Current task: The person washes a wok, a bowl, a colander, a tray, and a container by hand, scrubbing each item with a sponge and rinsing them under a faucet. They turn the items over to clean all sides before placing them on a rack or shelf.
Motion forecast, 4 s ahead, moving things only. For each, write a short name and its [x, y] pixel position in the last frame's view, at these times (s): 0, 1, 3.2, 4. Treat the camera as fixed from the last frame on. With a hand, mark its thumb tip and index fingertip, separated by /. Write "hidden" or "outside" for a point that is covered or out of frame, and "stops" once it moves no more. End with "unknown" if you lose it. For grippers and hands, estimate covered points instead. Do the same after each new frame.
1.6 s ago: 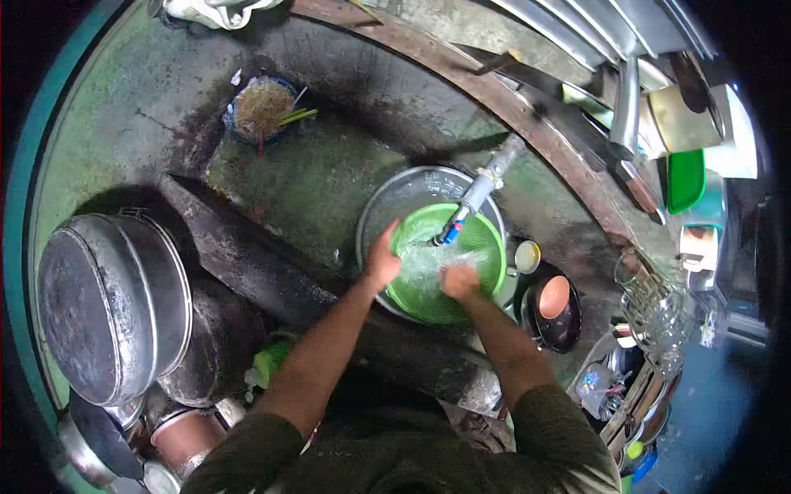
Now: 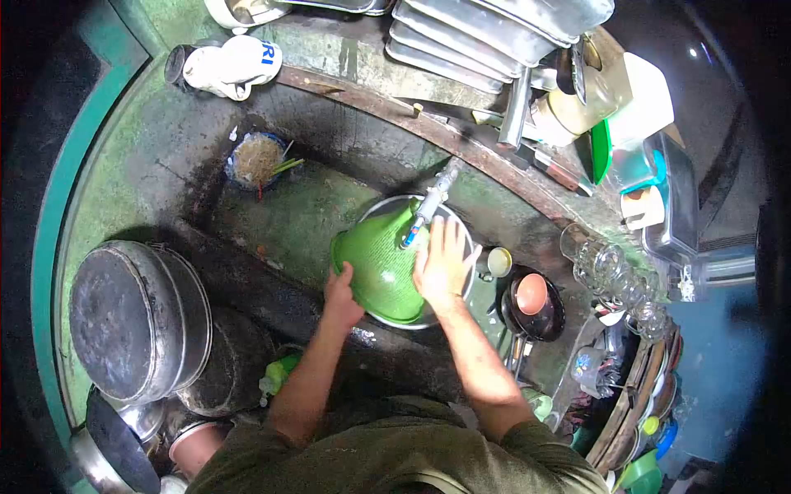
green plastic colander: [381, 263] [423, 306] [647, 485] [656, 456]
left hand: [347, 263]/[353, 251] [338, 262]/[352, 259] [361, 386]/[364, 376] [375, 343]/[382, 340]
right hand: [419, 251]/[436, 224] [449, 311]/[460, 289] [632, 474]/[632, 479] [519, 293]/[531, 283]

